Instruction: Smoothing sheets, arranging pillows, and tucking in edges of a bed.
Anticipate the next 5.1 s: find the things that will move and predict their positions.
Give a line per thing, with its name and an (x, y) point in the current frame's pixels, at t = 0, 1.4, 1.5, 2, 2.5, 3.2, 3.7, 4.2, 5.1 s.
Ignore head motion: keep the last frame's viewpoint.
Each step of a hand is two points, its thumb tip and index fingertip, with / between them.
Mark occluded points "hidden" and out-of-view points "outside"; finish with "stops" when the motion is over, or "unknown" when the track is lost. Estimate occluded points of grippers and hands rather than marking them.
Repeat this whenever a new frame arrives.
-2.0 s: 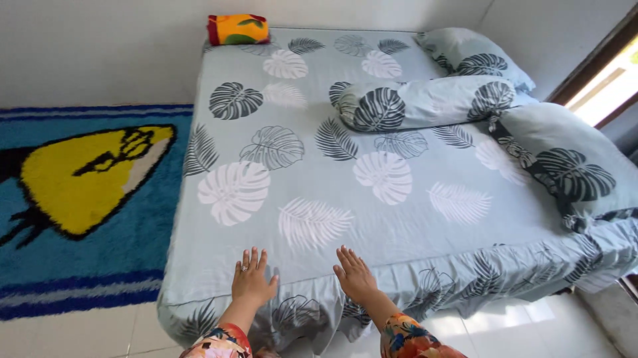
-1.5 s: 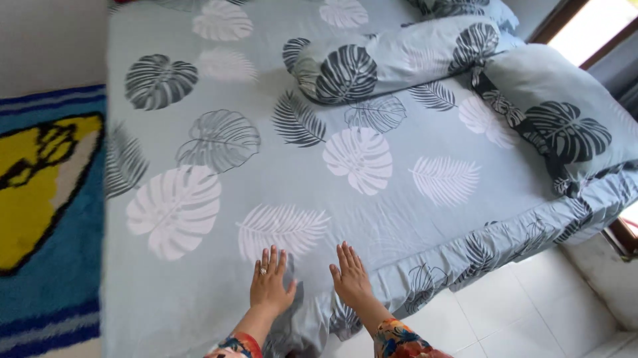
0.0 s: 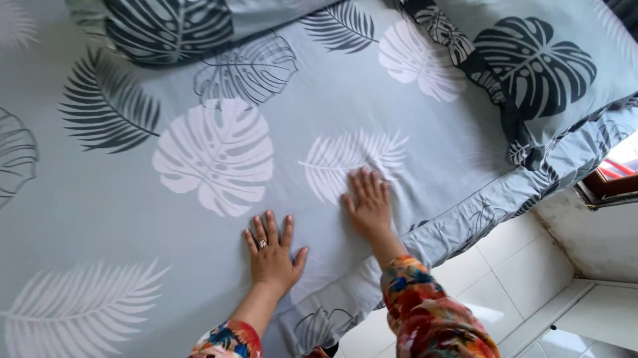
left hand: (304, 250)/(287, 216) (174, 294)/(142, 275) (144, 310)/(107, 296) outside outside outside outside outside unknown
right hand: (345, 196)/(352, 172) (351, 219)/(371, 196) (335, 225)/(355, 201) (191, 340)/(185, 305) (167, 242)/(174, 210) (10, 351)/(5, 310) (159, 178)/(172, 144) (92, 236)/(94, 199) (251, 134)/(259, 109)

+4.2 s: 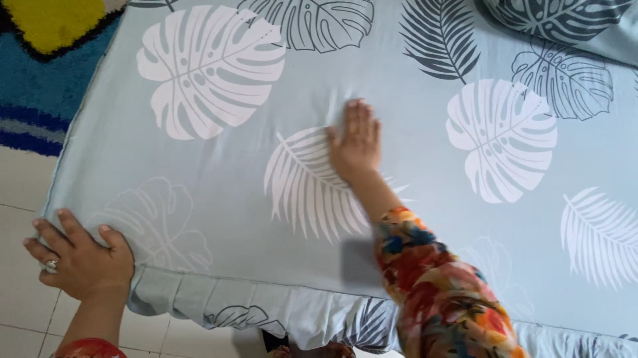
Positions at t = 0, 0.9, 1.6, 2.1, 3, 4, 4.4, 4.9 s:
right hand: (331, 129)/(353, 102) (497, 147)/(514, 132) (430, 147)/(445, 122) (505, 161)/(525, 146) (295, 132)/(317, 104) (127, 116)/(120, 85) (142, 44)/(166, 15) (64, 66)/(67, 33)

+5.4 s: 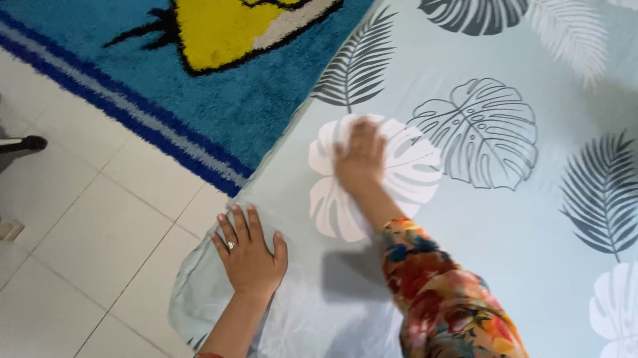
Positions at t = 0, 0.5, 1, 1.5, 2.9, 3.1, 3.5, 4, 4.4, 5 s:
left hand: (277, 234)/(252, 205) (368, 151)/(356, 121) (444, 160)/(444, 128) (400, 97)/(397, 69) (417, 73)/(414, 48) (388, 74)/(381, 49) (335, 105)/(321, 84) (305, 146)/(288, 123) (363, 176)/(349, 145) (369, 123)/(356, 95)
right hand: (338, 145)/(357, 122) (407, 139)/(417, 114) (471, 138)/(493, 124) (470, 137)/(491, 125) (466, 147)/(487, 135) (467, 149)/(489, 136) (468, 153)/(489, 139) (388, 203)/(401, 177) (532, 210)/(567, 203) (564, 177)/(592, 178)

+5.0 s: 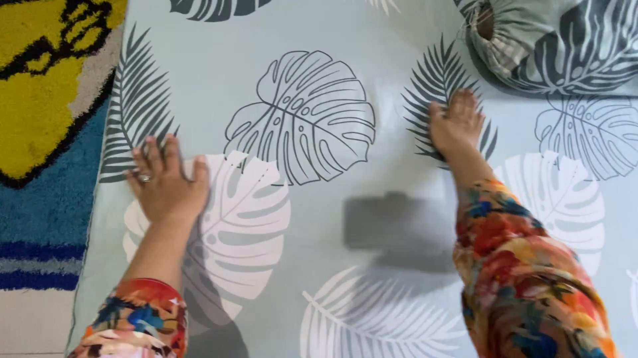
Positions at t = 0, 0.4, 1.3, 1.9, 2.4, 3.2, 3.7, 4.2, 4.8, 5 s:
left hand: (202, 158)/(171, 133) (172, 162)/(141, 138) (140, 152)/(109, 138) (107, 152)/(104, 147) (111, 156)/(85, 138) (155, 223)/(134, 196) (149, 354)/(117, 327) outside outside outside
right hand: (435, 104)/(463, 89) (237, 129)/(258, 95) (288, 133)/(316, 110) (137, 117)/(155, 84) (114, 134)/(121, 117) (164, 262)/(169, 225) outside outside outside outside

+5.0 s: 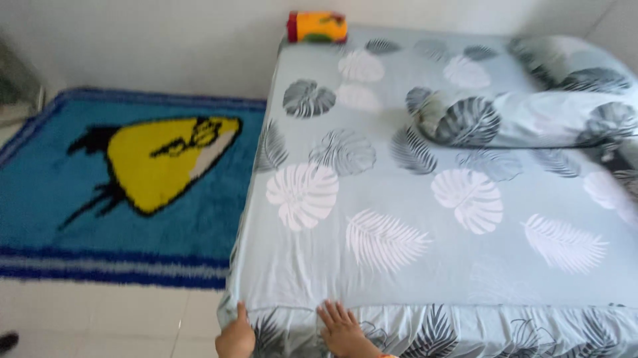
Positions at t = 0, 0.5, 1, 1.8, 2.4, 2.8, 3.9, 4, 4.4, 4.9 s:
grey leaf-print pillow: (624, 171) (624, 171) (624, 171) (624, 171) (624, 171) (624, 171) (624, 171) (624, 171) (624, 171) outside
left hand: (247, 316)/(240, 300) (252, 328)/(243, 308) (256, 324)/(246, 296) (341, 312)/(325, 282) (461, 313)/(443, 278) (510, 311)/(494, 275) (573, 250)/(558, 224) (582, 249)/(568, 223) (618, 255)/(599, 231) (614, 277)/(591, 253)
right hand: (323, 329)/(321, 306) (339, 335)/(339, 312) (347, 329)/(351, 304) (419, 321)/(421, 298) (537, 341)/(534, 319) (578, 352)/(574, 330) (630, 289)/(625, 277) outside/(633, 278) outside outside

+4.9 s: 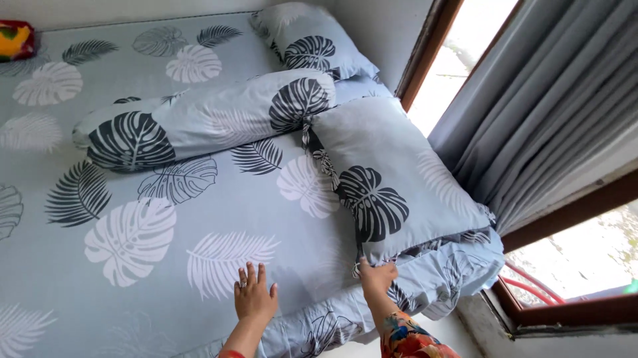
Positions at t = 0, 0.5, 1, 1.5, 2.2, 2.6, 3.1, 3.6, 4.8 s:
grey leaf-print pillow: (397, 179) (404, 176) (403, 179) (403, 179) (401, 184) (407, 169) (399, 182) (402, 176) (397, 174)
left hand: (275, 285)/(260, 263) (285, 273)/(270, 255) (319, 236)/(308, 214) (382, 234)/(375, 206) (368, 220)/(349, 229) (381, 181)/(371, 185) (376, 209)/(355, 202) (396, 195)/(380, 181) (350, 164)/(329, 171)
right hand: (362, 257)/(390, 260) (393, 237)/(391, 239) (405, 233)/(420, 232) (381, 205)/(388, 188) (452, 183)/(458, 185) (459, 161)/(460, 169) (453, 183)/(460, 178) (403, 181)/(399, 165) (437, 142)/(431, 146)

